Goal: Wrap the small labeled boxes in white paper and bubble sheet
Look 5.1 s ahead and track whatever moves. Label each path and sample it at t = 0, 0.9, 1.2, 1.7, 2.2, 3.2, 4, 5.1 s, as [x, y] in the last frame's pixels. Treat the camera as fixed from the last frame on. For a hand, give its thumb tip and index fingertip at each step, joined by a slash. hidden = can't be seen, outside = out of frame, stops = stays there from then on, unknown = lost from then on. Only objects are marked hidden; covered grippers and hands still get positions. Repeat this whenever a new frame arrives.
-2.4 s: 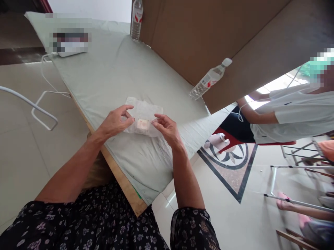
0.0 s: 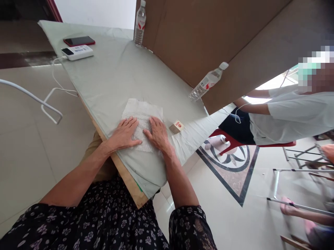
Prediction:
small cream box with red label: [176, 127] [160, 119] [143, 125] [142, 125] [142, 126] [142, 126] [143, 128] [134, 127]
left hand: [140, 140]/[139, 122] [135, 139]/[136, 118] [135, 139]/[136, 117] [135, 139]/[135, 117] [128, 149]/[135, 136] [135, 133]/[136, 135] [141, 123]/[140, 124] [128, 122]/[126, 118]
right hand: [144, 130]/[146, 119] [157, 123]/[160, 110] [143, 132]/[139, 118] [143, 131]/[142, 117] [146, 141]/[143, 142] [142, 145]/[147, 132] [145, 124]/[148, 126] [139, 130]/[137, 129]

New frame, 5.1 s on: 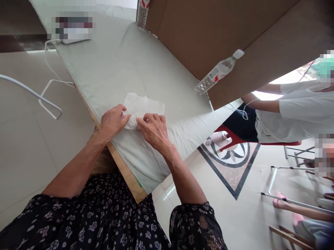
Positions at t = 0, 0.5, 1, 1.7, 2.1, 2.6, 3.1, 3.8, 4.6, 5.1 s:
small cream box with red label: [135, 122] hidden hidden [146, 124] [147, 123] hidden hidden hidden [146, 126] [143, 133]
thin white wrapping sheet: [142, 112] [140, 110] [149, 110] [152, 115] [151, 113] [149, 110] [146, 110] [147, 113] [148, 118] [144, 130]
left hand: [129, 116]/[126, 111] [128, 120]/[124, 117] [138, 119]/[138, 118] [141, 123]/[144, 123] [143, 123]/[144, 123] [144, 123]/[146, 123] [144, 122]/[142, 118] [144, 123]/[148, 119] [143, 123]/[140, 112] [141, 127]/[143, 122]
right hand: [140, 124]/[138, 124] [139, 124]/[139, 124] [141, 125]/[140, 119] [156, 126]/[167, 118] [156, 124]/[164, 110] [147, 119]/[154, 107] [146, 127]/[143, 108] [156, 114]/[157, 107] [146, 112]/[147, 114] [146, 129]/[140, 127]

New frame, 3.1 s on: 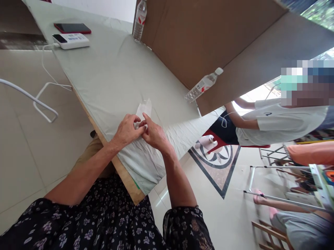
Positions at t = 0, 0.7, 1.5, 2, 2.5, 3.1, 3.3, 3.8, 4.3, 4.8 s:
thin white wrapping sheet: [143, 115] [143, 117] [144, 123] [141, 134] [139, 131] [139, 125] stops
left hand: [141, 126]/[139, 123] [141, 127]/[144, 123] [140, 127]/[137, 117] [139, 131]/[140, 126] [135, 133]/[142, 125] [141, 127]/[143, 121] [140, 127]/[139, 113] stops
right hand: [143, 131]/[140, 114] [152, 119]/[153, 112] [144, 117]/[145, 119] [143, 133]/[138, 131] [144, 135]/[136, 131] [139, 128]/[142, 114] [140, 126]/[143, 114] [141, 124]/[142, 115] [140, 124]/[141, 117] [139, 116]/[138, 116]

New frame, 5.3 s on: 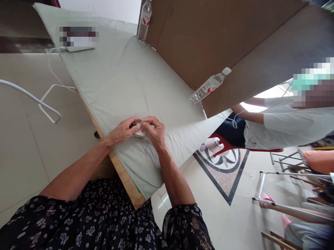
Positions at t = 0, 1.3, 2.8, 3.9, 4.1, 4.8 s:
small cream box with red label: [139, 132] [140, 129] [141, 122] stops
thin white wrapping sheet: [140, 129] [140, 128] [140, 121] [142, 123] [140, 123] [142, 120]
left hand: [141, 126]/[143, 123] [137, 125]/[137, 114] [128, 121]/[128, 110] [135, 121]/[132, 113] [137, 122]/[135, 113] [137, 130]/[137, 111]
right hand: [142, 122]/[141, 123] [137, 132]/[140, 122] [157, 133]/[156, 128] [148, 121]/[145, 120] [144, 121]/[141, 122] [151, 99]/[151, 103]

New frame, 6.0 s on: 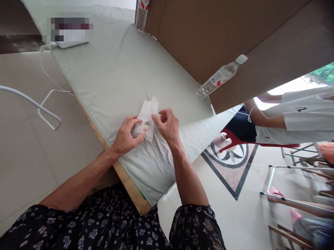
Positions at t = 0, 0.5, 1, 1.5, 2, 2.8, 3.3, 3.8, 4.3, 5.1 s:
small cream box with red label: [143, 130] [145, 128] [145, 128] [145, 128] [147, 125] [184, 126] [184, 126] [184, 126] [149, 123] [144, 125]
left hand: [143, 133]/[142, 122] [132, 120]/[130, 122] [134, 118]/[139, 113] [135, 125]/[132, 127] [137, 140]/[139, 117] [136, 138]/[135, 115] [138, 137]/[137, 119] [137, 138]/[137, 117] [137, 139]/[138, 116] [133, 141]/[134, 121]
right hand: [152, 115]/[157, 113] [163, 118]/[164, 113] [162, 115]/[160, 111] [148, 145]/[148, 150] [144, 128]/[145, 118] [140, 136]/[144, 121] [146, 137]/[150, 124] [179, 126]/[190, 118] [148, 129]/[149, 115] [147, 134]/[149, 118]

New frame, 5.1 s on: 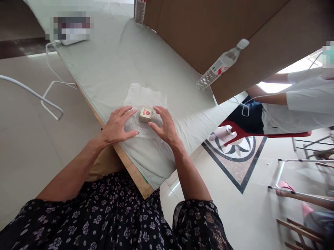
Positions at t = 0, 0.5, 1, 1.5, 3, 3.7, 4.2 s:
thin white wrapping sheet: [145, 111] [145, 109] [147, 103] [146, 105] [144, 108] [153, 107] [154, 113]
left hand: [136, 131]/[136, 111] [137, 132]/[141, 125] [147, 110]/[144, 112] [147, 113]/[143, 116] [127, 115]/[120, 110] [142, 116]/[143, 116] [145, 121]/[147, 118]
right hand: [149, 123]/[150, 108] [150, 127]/[147, 129] [151, 111]/[151, 114] [151, 112]/[151, 116] [141, 122]/[141, 120] [142, 123]/[143, 119] [167, 128]/[171, 122]

